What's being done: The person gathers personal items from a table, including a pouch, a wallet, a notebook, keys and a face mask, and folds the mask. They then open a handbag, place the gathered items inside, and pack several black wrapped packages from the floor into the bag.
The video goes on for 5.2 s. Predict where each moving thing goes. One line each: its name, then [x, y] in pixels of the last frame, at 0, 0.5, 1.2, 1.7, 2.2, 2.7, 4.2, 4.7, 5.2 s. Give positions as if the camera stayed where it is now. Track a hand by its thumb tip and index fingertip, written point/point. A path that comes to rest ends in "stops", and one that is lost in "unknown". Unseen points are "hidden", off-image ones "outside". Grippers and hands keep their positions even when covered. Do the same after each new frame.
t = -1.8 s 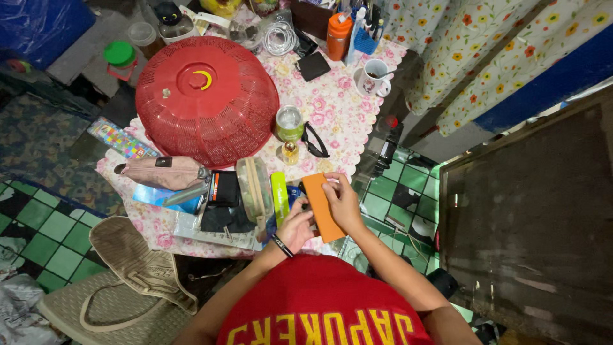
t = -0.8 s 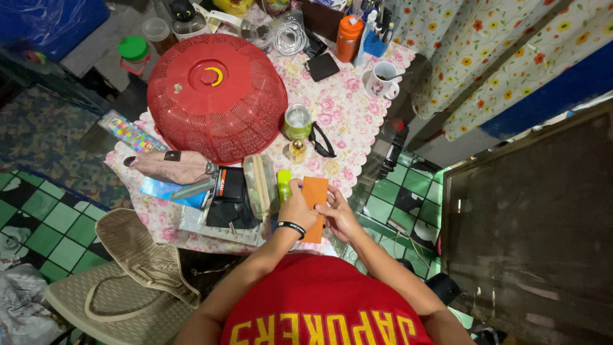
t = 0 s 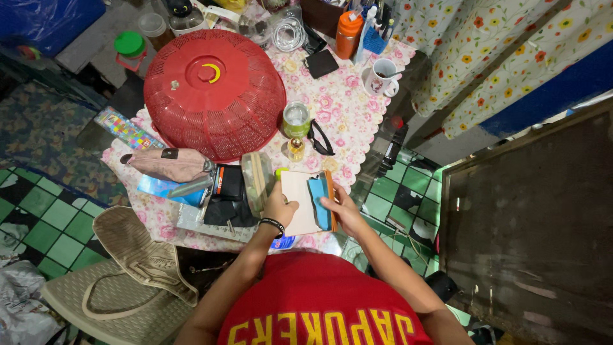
orange glasses case: [307, 202] [320, 193] [320, 186] [314, 187] [317, 188] [319, 178] stops
light blue cleaning cloth: [319, 201] [334, 189] [334, 185] [326, 174] [332, 176] [322, 195] [315, 191] [323, 193] [325, 193]
thin black-framed eyeglasses: hidden hidden hidden hidden [335, 175] [323, 194] [328, 199] [349, 188] [336, 190]
left hand: [295, 203]/[286, 184] [307, 203]/[292, 170] [313, 209]/[311, 184] [314, 210]/[310, 185] [311, 207]/[310, 191] [314, 196]/[318, 188] [287, 184]/[291, 179] [289, 195]/[303, 187] [321, 210]/[319, 183]
right hand: [325, 198]/[327, 182] [345, 179]/[346, 170] [344, 177]/[347, 164] [324, 186]/[329, 178] [334, 179]/[337, 175] [324, 185]/[324, 177] [352, 190]/[354, 187] [359, 175]/[361, 176] [347, 174]/[352, 175]

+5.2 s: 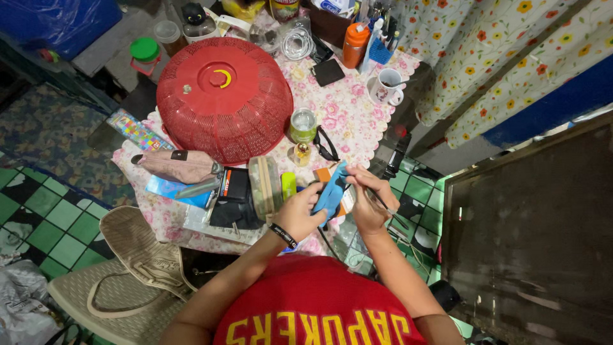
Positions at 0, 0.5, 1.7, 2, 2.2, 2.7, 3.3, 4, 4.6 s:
left hand: [327, 212]/[325, 185] [329, 210]/[334, 187] [331, 209]/[326, 163] [328, 190]/[326, 169] [330, 183]/[330, 173] [330, 175]/[332, 172] [336, 182]/[334, 176] [331, 186]/[339, 162] [325, 184]/[336, 166]
right hand: [354, 175]/[359, 176] [354, 168]/[361, 171] [348, 166]/[356, 168] [349, 169]/[357, 171] [349, 170]/[356, 171] [344, 172]/[352, 173] [342, 171]/[350, 171] [338, 173]/[346, 173] [355, 169]/[363, 169]

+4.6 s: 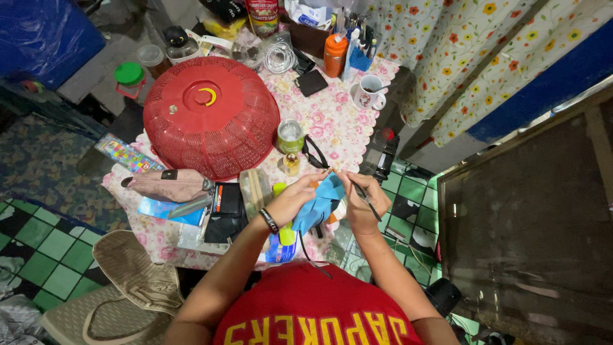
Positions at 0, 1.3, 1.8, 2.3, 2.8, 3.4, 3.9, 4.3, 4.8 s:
light blue cleaning cloth: [319, 202] [318, 196] [313, 199] [314, 194] [316, 197] [326, 195] [326, 195] [326, 190] [320, 189]
thin black-framed eyeglasses: [332, 203] [328, 201] [326, 203] [323, 200] [323, 201] [332, 196] [334, 198] [333, 193] [326, 192]
left hand: [316, 193]/[326, 175] [307, 213]/[311, 194] [301, 210]/[308, 199] [298, 205]/[304, 204] [302, 208]/[309, 204] [316, 199]/[321, 191] [318, 211]/[320, 202] [320, 211]/[325, 194] [321, 208]/[324, 181]
right hand: [344, 176]/[351, 176] [334, 184]/[336, 182] [335, 192]/[334, 183] [340, 197]/[333, 184] [333, 191]/[334, 187] [339, 182]/[340, 175] [338, 179]/[340, 176] [333, 188]/[341, 173] [327, 193]/[339, 181]

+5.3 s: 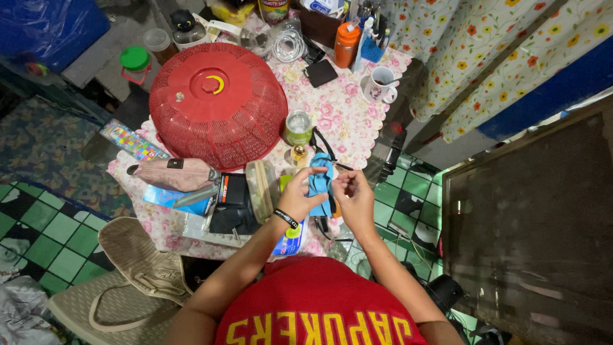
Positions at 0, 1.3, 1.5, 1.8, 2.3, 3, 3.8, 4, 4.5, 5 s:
orange glasses case: [336, 201] [336, 201] [336, 201] [336, 201] [336, 201] [336, 201] [346, 190] [341, 187] [348, 195] [346, 194]
light blue cleaning cloth: [320, 186] [309, 176] [307, 177] [315, 179] [321, 190] [318, 190] [341, 176] [357, 185] [347, 195] [348, 195]
thin black-framed eyeglasses: [329, 189] [318, 189] [316, 191] [322, 189] [323, 193] [319, 192] hidden hidden hidden hidden
left hand: [327, 196]/[326, 170] [315, 192]/[310, 163] [311, 191]/[307, 159] [317, 198]/[317, 163] [318, 205]/[329, 176] [318, 207]/[312, 179] [327, 197]/[347, 184] [334, 202]/[358, 196] [340, 209]/[344, 210] [343, 207]/[349, 207]
right hand: [333, 183]/[340, 178] [324, 203]/[319, 175] [328, 225]/[319, 195] [325, 201]/[328, 195] [324, 190]/[341, 163] [324, 218]/[323, 209] [356, 200]/[362, 191] [359, 201]/[361, 198] [359, 201]/[354, 198] [357, 197]/[351, 196]

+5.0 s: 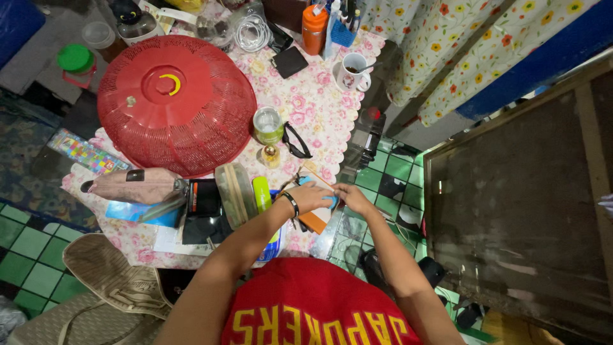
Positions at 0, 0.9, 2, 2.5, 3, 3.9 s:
left hand: [319, 205]/[326, 204] [319, 197]/[323, 200] [284, 210]/[291, 192] [289, 192]/[294, 188] [305, 188]/[310, 181] [312, 181]/[315, 175]
right hand: [335, 192]/[329, 191] [335, 191]/[330, 188] [327, 209]/[325, 193] [324, 211]/[323, 196] [326, 215]/[320, 199] [323, 218]/[330, 196]

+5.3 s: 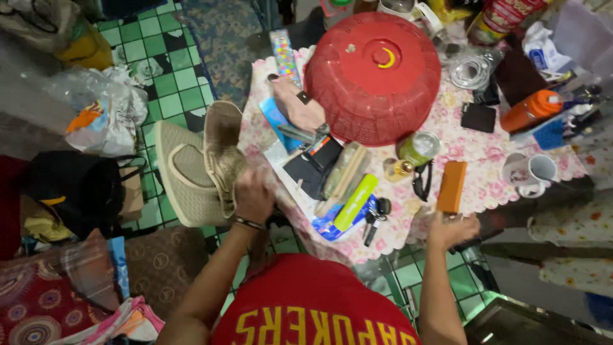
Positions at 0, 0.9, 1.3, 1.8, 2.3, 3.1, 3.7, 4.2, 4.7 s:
brown tote handbag with beige lining: [233, 168] [228, 166] [236, 171] [205, 165] [189, 167] [288, 253] [384, 319] [431, 304] [413, 270]
left hand: [272, 184]/[266, 167] [171, 157]/[159, 131] [166, 172]/[156, 139] [169, 177]/[156, 147] [123, 118]/[115, 99] [231, 227]/[229, 211] [433, 324]/[429, 311] [411, 289]/[485, 279] [339, 129]/[349, 112]
right hand: [441, 206]/[477, 211] [248, 223]/[241, 202] [240, 216]/[237, 204] [218, 204]/[217, 197] [191, 176]/[188, 172] [288, 342]/[312, 338] outside outside outside/[498, 335]

